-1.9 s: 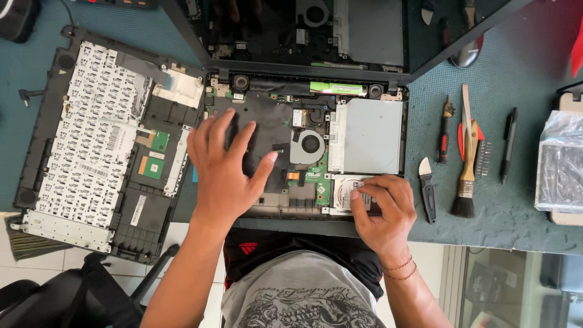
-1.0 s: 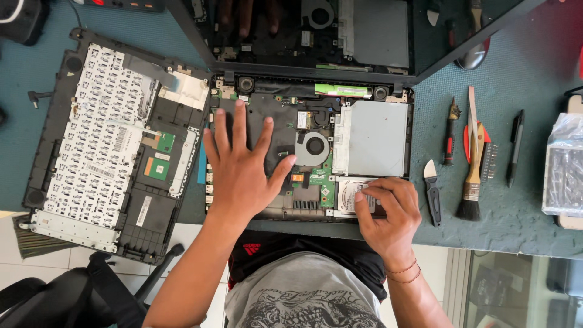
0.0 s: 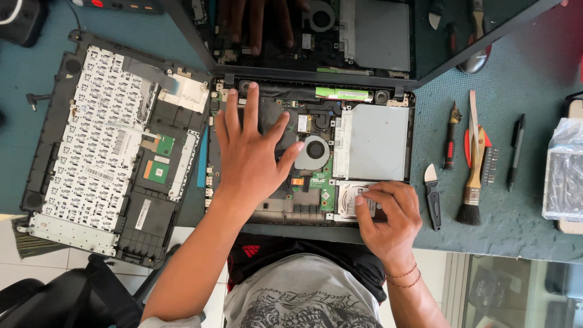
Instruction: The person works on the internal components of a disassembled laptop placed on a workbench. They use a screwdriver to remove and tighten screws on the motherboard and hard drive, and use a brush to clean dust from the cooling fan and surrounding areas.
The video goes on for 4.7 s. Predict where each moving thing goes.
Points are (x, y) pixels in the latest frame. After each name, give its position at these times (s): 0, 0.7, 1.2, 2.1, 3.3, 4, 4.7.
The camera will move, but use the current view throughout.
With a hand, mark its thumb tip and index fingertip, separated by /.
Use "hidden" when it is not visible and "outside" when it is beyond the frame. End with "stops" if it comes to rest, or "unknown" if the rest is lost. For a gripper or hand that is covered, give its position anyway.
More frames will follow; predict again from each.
left hand: (302, 144)/(285, 120) (284, 148)/(273, 126) (233, 179)/(222, 166) (233, 190)/(229, 172) (259, 195)/(240, 174) (254, 157)/(247, 139) (270, 129)/(280, 110)
right hand: (359, 194)/(362, 195) (360, 192)/(365, 194) (382, 171)/(392, 165) (378, 173)/(387, 164) (286, 177)/(301, 152) (269, 151)/(293, 115) (269, 153)/(280, 124)

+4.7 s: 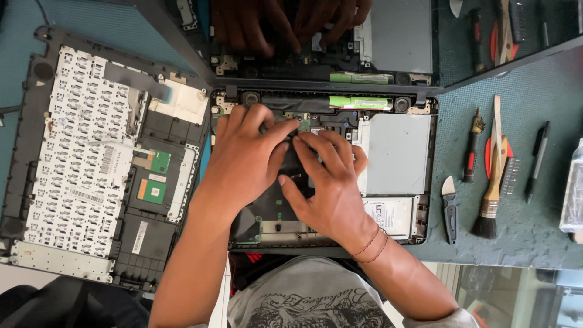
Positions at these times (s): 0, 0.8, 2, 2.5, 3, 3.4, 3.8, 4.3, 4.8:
left hand: (282, 145)/(294, 124) (291, 128)/(291, 123) (291, 119)/(289, 127) (290, 119)/(291, 124) (291, 119)/(287, 124) (288, 118)/(285, 123) (290, 118)/(285, 122) (286, 113)/(290, 114) (273, 126)/(282, 127)
right hand: (283, 175)/(295, 142) (283, 175)/(297, 139) (286, 184)/(291, 154) (286, 186)/(292, 158) stops

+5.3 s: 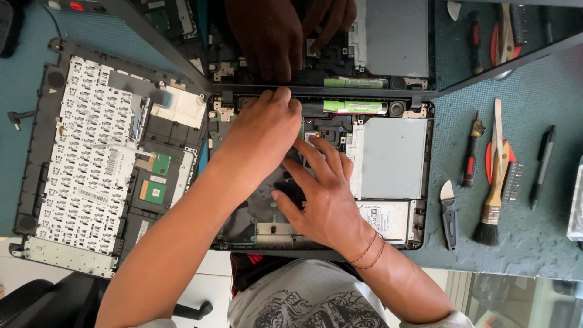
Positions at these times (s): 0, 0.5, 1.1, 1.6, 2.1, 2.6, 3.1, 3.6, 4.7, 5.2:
left hand: (272, 125)/(283, 122) (265, 120)/(276, 117) (266, 182)/(259, 162) (243, 221)/(238, 201) (245, 230)/(238, 207) (242, 230)/(236, 208) (243, 231)/(237, 209) (241, 215)/(232, 196) (279, 147)/(272, 123) (329, 177)/(298, 133)
right hand: (277, 191)/(283, 163) (277, 188)/(286, 156) (288, 132)/(281, 125) (289, 122)/(287, 127) (286, 123)/(300, 129) (279, 124)/(303, 134) (280, 129)/(288, 131) (300, 195)/(302, 149) (374, 132)/(377, 128) (304, 121)/(306, 125)

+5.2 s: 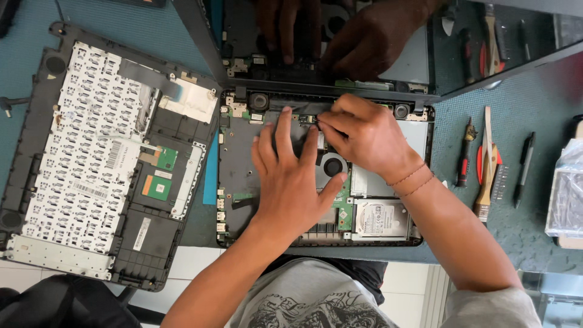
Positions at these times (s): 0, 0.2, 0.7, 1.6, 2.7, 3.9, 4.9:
left hand: (344, 173)/(314, 130) (344, 169)/(315, 125) (345, 171)/(313, 123) (363, 165)/(314, 120) (342, 167)/(308, 124) (276, 178)/(258, 145) (283, 156)/(285, 116)
right hand: (322, 118)/(323, 122) (321, 116)/(320, 121) (319, 120)/(317, 121) (323, 115)/(320, 121) (320, 116)/(328, 122) (329, 117)/(331, 126) (311, 171)/(318, 121)

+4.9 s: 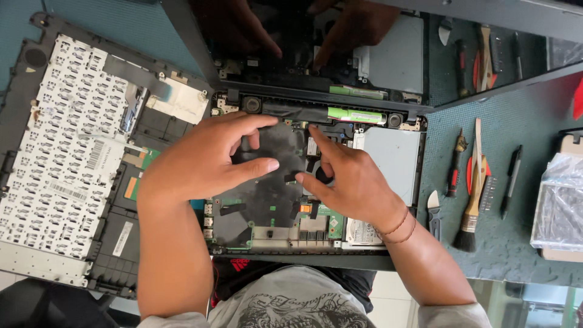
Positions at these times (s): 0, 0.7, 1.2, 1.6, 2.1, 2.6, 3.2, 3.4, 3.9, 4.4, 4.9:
black plastic motherboard insulating sheet: (264, 179) (264, 179) (267, 176) (272, 175) stops
left hand: (272, 163)/(276, 121) (278, 155)/(278, 122) (279, 165)/(280, 121) (284, 157)/(274, 120) (284, 157)/(284, 115) (287, 161)/(286, 122) (291, 160)/(285, 125) (291, 160)/(285, 125) (289, 157)/(281, 131) (286, 150)/(280, 147) (285, 150)/(279, 147)
right hand: (301, 178)/(310, 128) (294, 183)/(302, 139) (294, 184)/(306, 138) (291, 190)/(299, 142) (292, 187)/(298, 146) (297, 178)/(305, 138) (296, 174)/(306, 137) (296, 174)/(307, 136) (302, 168)/(308, 143) (300, 167)/(301, 150) (299, 169)/(299, 151)

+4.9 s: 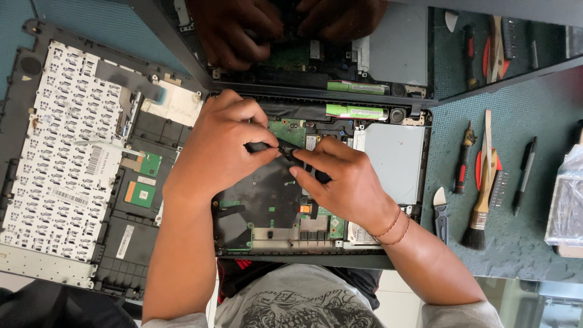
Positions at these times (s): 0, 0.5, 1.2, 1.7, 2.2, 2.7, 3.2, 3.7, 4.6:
left hand: (280, 151)/(274, 148) (280, 152)/(273, 154) (267, 146)/(273, 150) (272, 148)/(273, 150) (273, 149)/(273, 151) (271, 148)/(273, 149) (271, 147)/(273, 147) (263, 133)/(266, 130) (257, 137)/(262, 149)
right hand: (295, 170)/(295, 152) (295, 173)/(294, 154) (294, 175)/(290, 159) (293, 176)/(291, 159) (293, 176)/(290, 160) (293, 176)/(291, 160) (293, 179)/(290, 161) (295, 173)/(296, 155) (304, 155)/(303, 152)

